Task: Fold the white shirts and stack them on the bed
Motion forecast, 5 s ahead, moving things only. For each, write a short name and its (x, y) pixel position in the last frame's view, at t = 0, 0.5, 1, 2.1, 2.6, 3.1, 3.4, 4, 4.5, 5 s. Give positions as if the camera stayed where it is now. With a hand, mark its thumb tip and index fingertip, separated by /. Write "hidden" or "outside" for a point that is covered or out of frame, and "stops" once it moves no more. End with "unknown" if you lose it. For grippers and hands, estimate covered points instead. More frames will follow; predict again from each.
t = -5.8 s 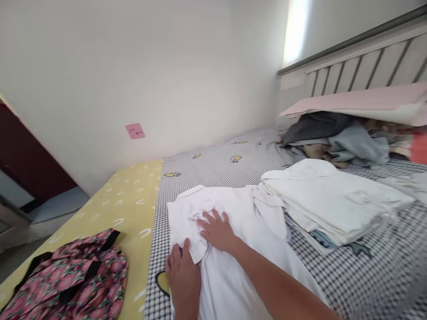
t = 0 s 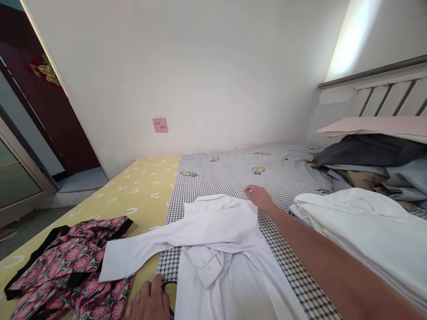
white long-sleeved shirt: (227, 258) (225, 257) (226, 267) (220, 267) (223, 267) (225, 263) (224, 263) (222, 261) (222, 266) (228, 299)
right hand: (246, 194)/(245, 193) (227, 201)/(225, 203) (222, 204)/(219, 192) (167, 257)/(166, 247) (250, 198)/(253, 196) (241, 198)/(241, 204) (245, 203)/(247, 203) (219, 208)/(217, 210) (212, 211)/(209, 200) (235, 222)/(232, 212)

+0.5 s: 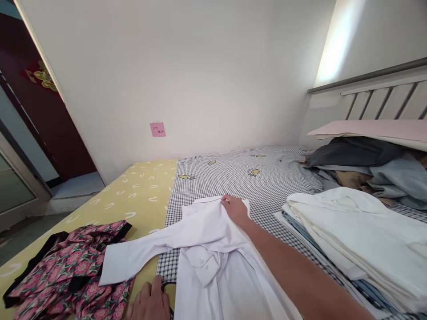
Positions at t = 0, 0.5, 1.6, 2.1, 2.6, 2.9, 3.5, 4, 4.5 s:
white long-sleeved shirt: (223, 258) (224, 267) (219, 267) (221, 267) (223, 263) (223, 264) (220, 261) (221, 266) (227, 297)
right hand: (225, 203)/(223, 204) (220, 206)/(217, 195) (167, 258)/(166, 248) (247, 199)/(250, 198) (238, 199)/(239, 206) (243, 204)/(244, 205) (217, 209)/(215, 211) (210, 212)/(207, 202) (233, 223)/(230, 214)

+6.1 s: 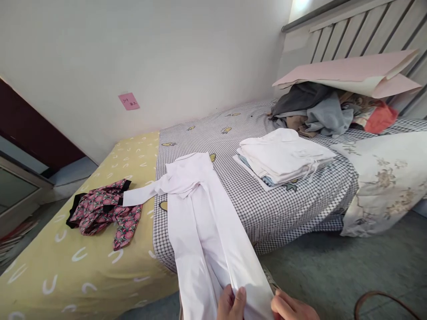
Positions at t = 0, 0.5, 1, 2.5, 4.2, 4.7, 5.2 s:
white long-sleeved shirt: hidden (209, 233) (197, 210) (190, 198) (192, 194) (198, 197) (201, 197)

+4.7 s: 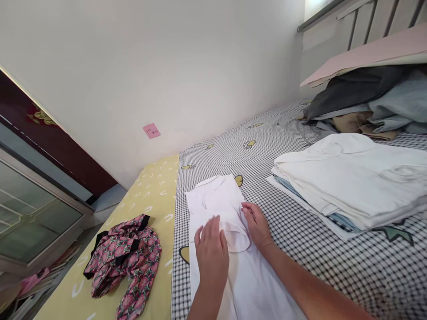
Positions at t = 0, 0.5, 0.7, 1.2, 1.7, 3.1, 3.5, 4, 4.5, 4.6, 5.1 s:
white long-sleeved shirt: (230, 244) (233, 240) (234, 236) (228, 238) (237, 266) (237, 266) outside (234, 253) (234, 249) (233, 252) (229, 252)
left hand: (226, 232)/(226, 226) (232, 239)/(234, 228) (231, 239)/(232, 225) (229, 237)/(229, 230) (220, 240)/(217, 233) outside outside (205, 268)/(202, 262) (203, 260)/(201, 262) (201, 260)/(201, 264) (182, 310)/(188, 302)
right hand: (244, 208)/(241, 205) (238, 202)/(235, 200) (233, 203)/(233, 203) (228, 208)/(220, 198) (227, 221)/(223, 209) outside outside (256, 248)/(253, 233) (266, 236)/(263, 227) (265, 236)/(262, 219) (236, 272)/(226, 256)

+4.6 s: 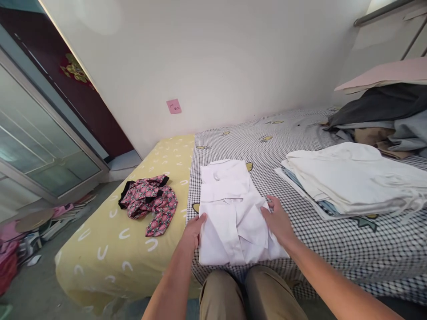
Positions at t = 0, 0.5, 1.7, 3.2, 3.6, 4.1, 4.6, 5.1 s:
left hand: (209, 213)/(207, 216) (195, 234)/(196, 234) (206, 251)/(207, 260) (213, 219)/(213, 206) (213, 220)/(212, 207) stops
right hand: (263, 205)/(264, 195) (235, 224)/(228, 215) (235, 223)/(228, 213) (262, 203)/(258, 205) (240, 222)/(241, 232) (222, 272)/(213, 273) (268, 218)/(267, 219) (249, 216)/(252, 221)

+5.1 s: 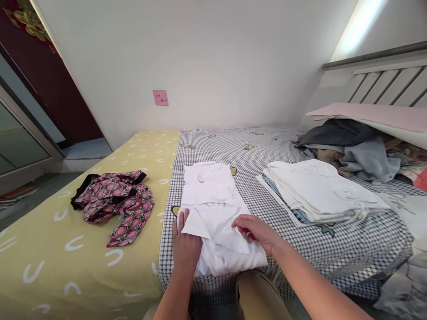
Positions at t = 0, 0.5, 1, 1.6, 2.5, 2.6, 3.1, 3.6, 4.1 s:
left hand: (193, 230)/(195, 214) (193, 231)/(195, 213) (194, 231)/(196, 214) (191, 230)/(196, 214) (184, 202)/(185, 198) (172, 206)/(172, 203) (176, 217)/(176, 224) (213, 222)/(220, 210) (214, 223)/(218, 210)
right hand: (233, 223)/(235, 228) (242, 214)/(243, 213) (232, 209)/(232, 215) (217, 230)/(212, 216) (215, 227)/(211, 214) (216, 227)/(212, 215) (217, 228)/(213, 216) (216, 227)/(213, 212) (256, 203)/(251, 198)

